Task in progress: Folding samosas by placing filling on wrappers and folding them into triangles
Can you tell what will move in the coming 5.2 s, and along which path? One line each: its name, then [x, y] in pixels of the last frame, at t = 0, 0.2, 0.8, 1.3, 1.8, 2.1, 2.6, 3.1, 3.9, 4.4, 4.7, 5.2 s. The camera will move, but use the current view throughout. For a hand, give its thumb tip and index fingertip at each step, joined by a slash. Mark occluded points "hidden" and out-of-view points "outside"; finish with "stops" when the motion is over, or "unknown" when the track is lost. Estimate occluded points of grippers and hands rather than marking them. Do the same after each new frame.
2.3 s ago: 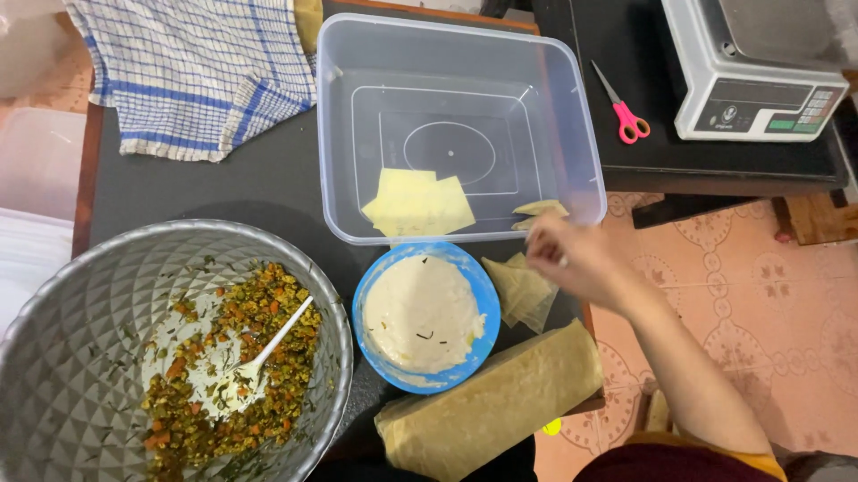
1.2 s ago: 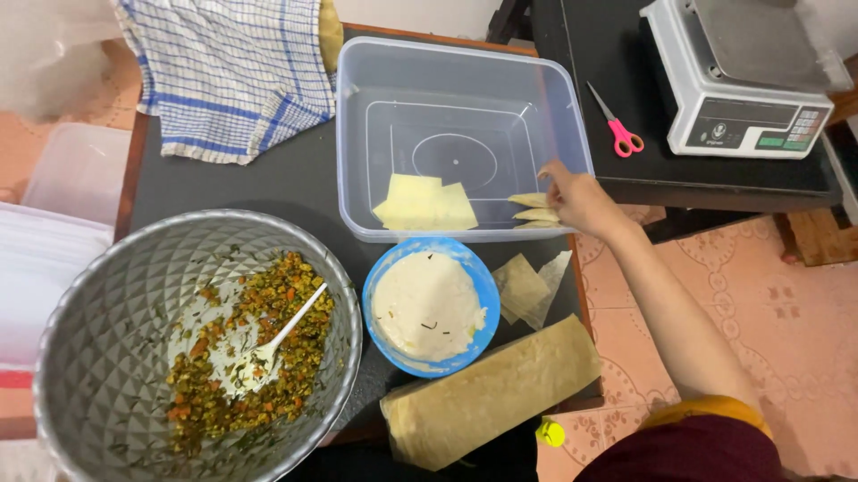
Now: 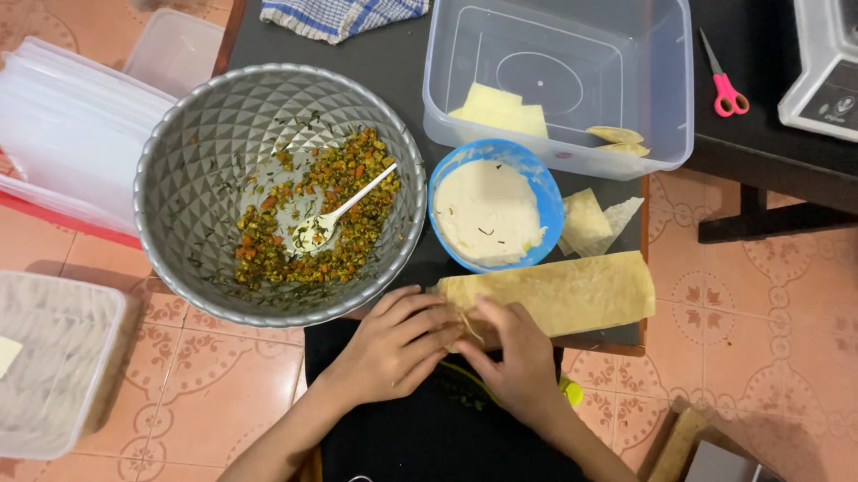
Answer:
white plastic spoon: [335, 216] [335, 216] [335, 216] [335, 216] [335, 216] [335, 216] [335, 216] [335, 216] [375, 127] [371, 206] [372, 218] [378, 178]
samosa pastry wrapper: [547, 296] [573, 285] [536, 359] [531, 330] [575, 333] [542, 322] [493, 280] [461, 290] [231, 272] [255, 270] [259, 270] [293, 256]
left hand: [446, 349]/[460, 325] [453, 350]/[461, 328] [544, 377]/[575, 347] [505, 339]/[526, 305] [496, 320]/[522, 251] [493, 310]/[478, 222] [450, 268]/[478, 233] [415, 294]/[426, 262] [207, 324]/[164, 282] [229, 319]/[188, 275] [230, 319]/[192, 274] [274, 303]/[234, 248]
right hand: [465, 341]/[488, 301] [623, 275]/[638, 277] [612, 373]/[648, 339] [619, 271]/[655, 220] [563, 314]/[559, 247] [541, 321]/[556, 228] [553, 329]/[577, 227] [479, 267]/[504, 213] [372, 139]/[358, 122] [381, 202]/[348, 180] [380, 214]/[356, 197] [386, 182]/[381, 155]

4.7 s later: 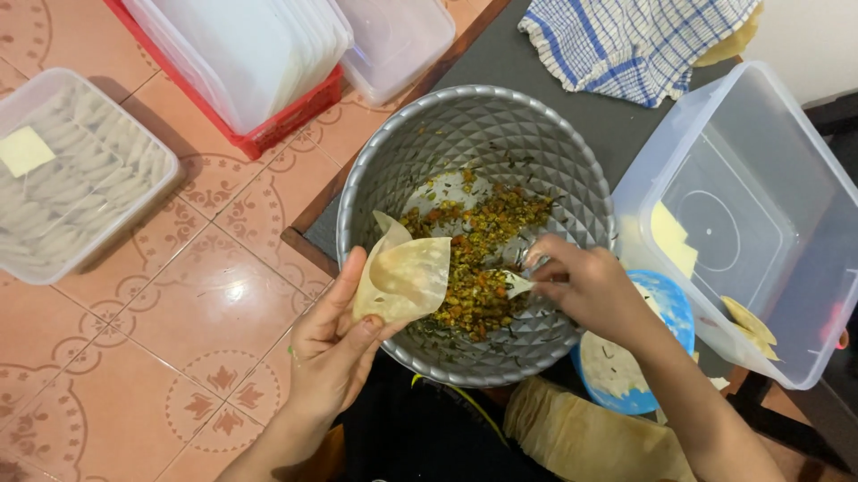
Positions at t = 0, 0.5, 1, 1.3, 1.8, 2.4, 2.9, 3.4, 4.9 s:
white plastic spoon: [524, 284] [584, 273] [619, 301] [505, 287] stops
samosa pastry wrapper: [404, 276] [451, 287] [513, 315] [520, 344] [497, 309] [509, 361] [583, 338] [563, 341] [586, 386]
left hand: [378, 325]/[362, 257] [440, 343]/[432, 267] [483, 369]/[485, 297] [496, 392]/[500, 334] [499, 344]/[499, 286] [514, 359]/[534, 291] [526, 384]/[542, 373] [548, 366]/[565, 374] [593, 375]/[565, 410]
right hand: [542, 291]/[535, 265] [604, 289]/[617, 264] [644, 350]/[649, 347] [599, 425]/[559, 353] [564, 386]/[615, 306] [561, 416]/[615, 385] [590, 368]/[651, 326] [598, 423]/[662, 342] [607, 424]/[673, 374]

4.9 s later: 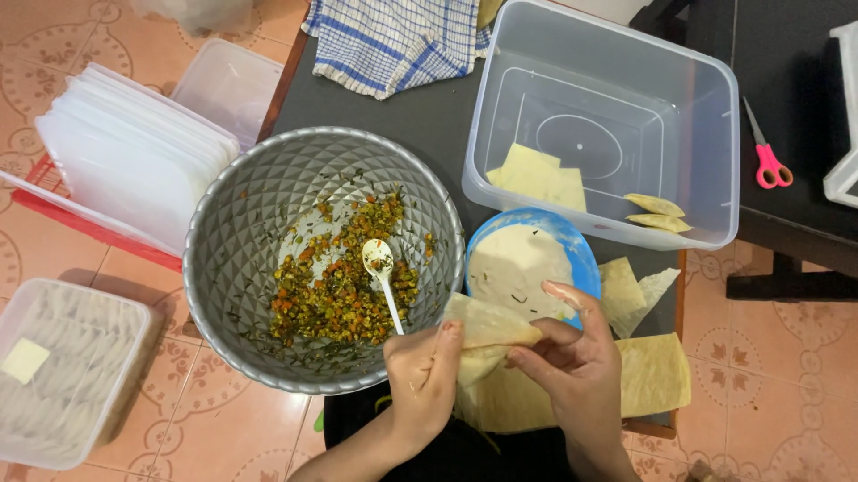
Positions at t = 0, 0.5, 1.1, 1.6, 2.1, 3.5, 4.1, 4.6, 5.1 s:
samosa pastry wrapper: [488, 335] [454, 304] [492, 350] [491, 355] [488, 353] [665, 194] stops
left hand: [455, 326]/[451, 367] [463, 337]/[464, 298] [499, 372]/[518, 333] [512, 377]/[528, 319] [498, 349]/[504, 280] [470, 409]/[484, 369] [462, 428]/[488, 411] [451, 427]/[490, 414] [475, 442]/[494, 415]
right hand: [510, 360]/[548, 288] [549, 314]/[521, 279] [588, 312]/[544, 314] [549, 363]/[579, 328] [572, 364]/[576, 342] [494, 424]/[511, 390] [492, 420]/[499, 391] [498, 417]/[506, 394] [529, 401]/[537, 375]

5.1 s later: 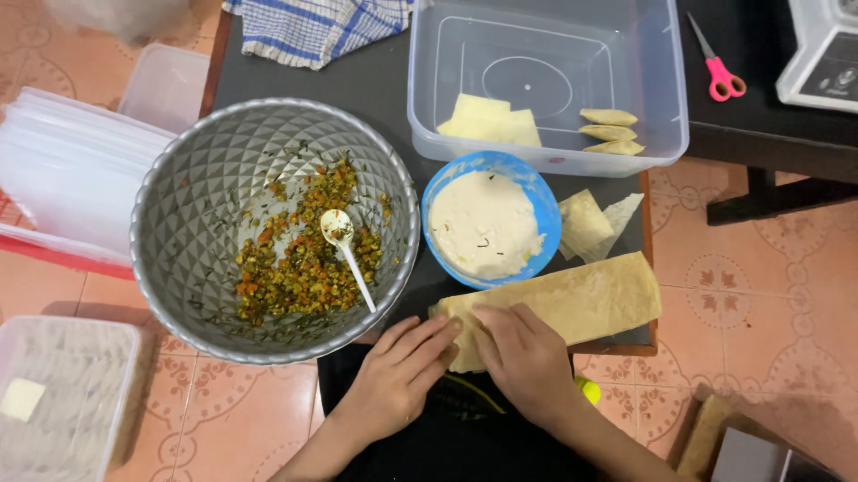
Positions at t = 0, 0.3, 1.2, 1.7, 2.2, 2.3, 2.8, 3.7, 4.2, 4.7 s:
white plastic spoon: [346, 249] [346, 249] [346, 249] [346, 249] [346, 249] [346, 249] [346, 249] [346, 249] [346, 249] [351, 149]
samosa pastry wrapper: [552, 304] [774, 271] [548, 337] [544, 324] [535, 360] [543, 354] [504, 334] [461, 300] [417, 366] [194, 307]
left hand: [439, 372]/[455, 344] [457, 372]/[475, 338] [518, 336]/[543, 308] [504, 332]/[520, 297] [480, 321]/[508, 263] [478, 314]/[493, 252] [451, 338]/[409, 274] [427, 290]/[444, 259] [361, 412]/[392, 346] [200, 364]/[162, 313]
right hand: [490, 328]/[492, 300] outside [628, 290]/[645, 240] [610, 275]/[650, 193] [562, 371]/[534, 320] [538, 352]/[592, 273] [515, 320]/[541, 238] [504, 291]/[536, 238] [394, 240]/[380, 195] [379, 162]/[364, 150]

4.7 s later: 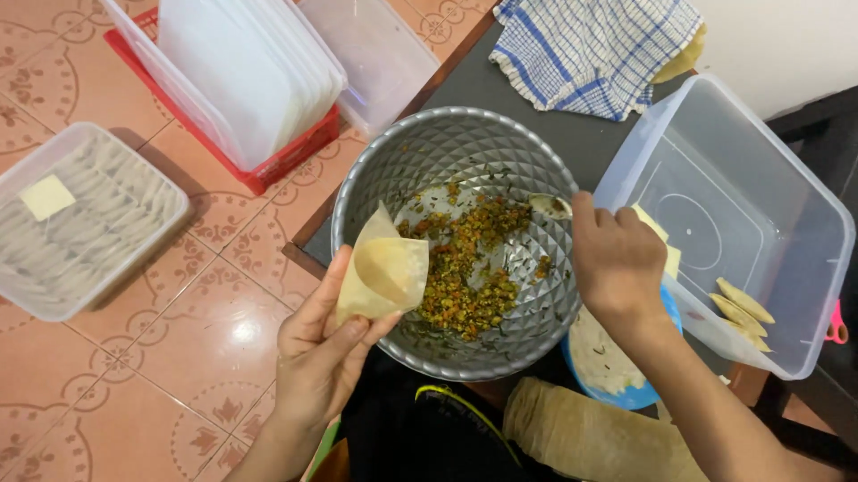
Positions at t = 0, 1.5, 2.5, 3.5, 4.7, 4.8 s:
white plastic spoon: [563, 210] [541, 301] [495, 273] stops
samosa pastry wrapper: [383, 272] [505, 328] [548, 410] [550, 374] [608, 432] [585, 427]
left hand: [361, 326]/[349, 257] [480, 364]/[482, 308] [554, 392]/[591, 351] [543, 376]/[568, 363] [603, 438]/[598, 432] [569, 395]/[548, 427]
right hand: [582, 237]/[576, 219] [570, 391]/[602, 317] [544, 474]/[518, 438] [654, 393]/[619, 341] [644, 468]/[749, 450] [652, 449]/[725, 407]

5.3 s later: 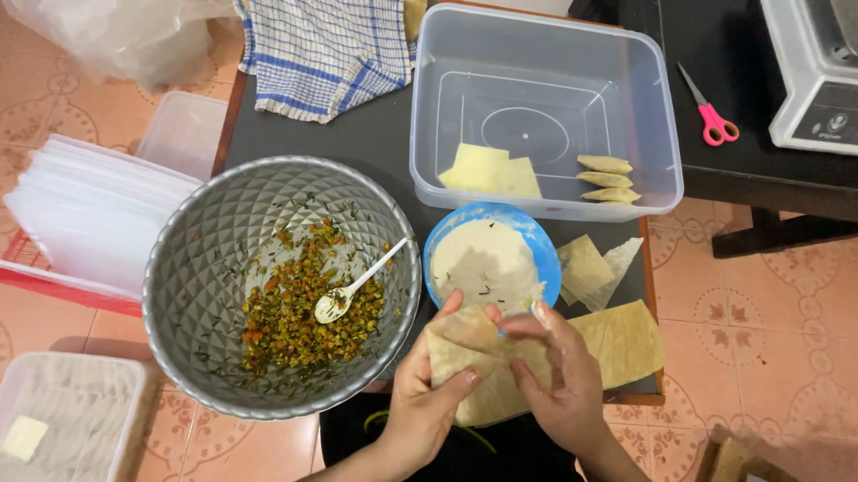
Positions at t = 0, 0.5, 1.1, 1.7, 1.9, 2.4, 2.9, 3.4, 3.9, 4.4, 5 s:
samosa pastry wrapper: [469, 349] [474, 360] [550, 350] [601, 146] stops
samosa pastry wrapper: hidden hidden hidden [532, 341] [532, 341] [520, 358] [513, 365] [508, 380] [485, 382] [744, 336] outside
left hand: [481, 385]/[453, 298] [483, 378]/[480, 309] [501, 390]/[473, 278] [436, 393]/[448, 354] [435, 383]/[444, 362] [446, 414]/[463, 377] [456, 418]/[472, 388] [461, 419]/[469, 388] [443, 402]/[459, 368] [474, 403]/[482, 382] [632, 323]/[638, 380]
right hand: [510, 366]/[533, 312] [505, 362]/[526, 329] [530, 351]/[533, 334] [612, 192]/[622, 161] [467, 427]/[476, 374] [500, 384]/[512, 348] [494, 386]/[506, 348] [497, 383]/[503, 358] [495, 377]/[498, 342] [838, 344]/outside outside/[786, 458]

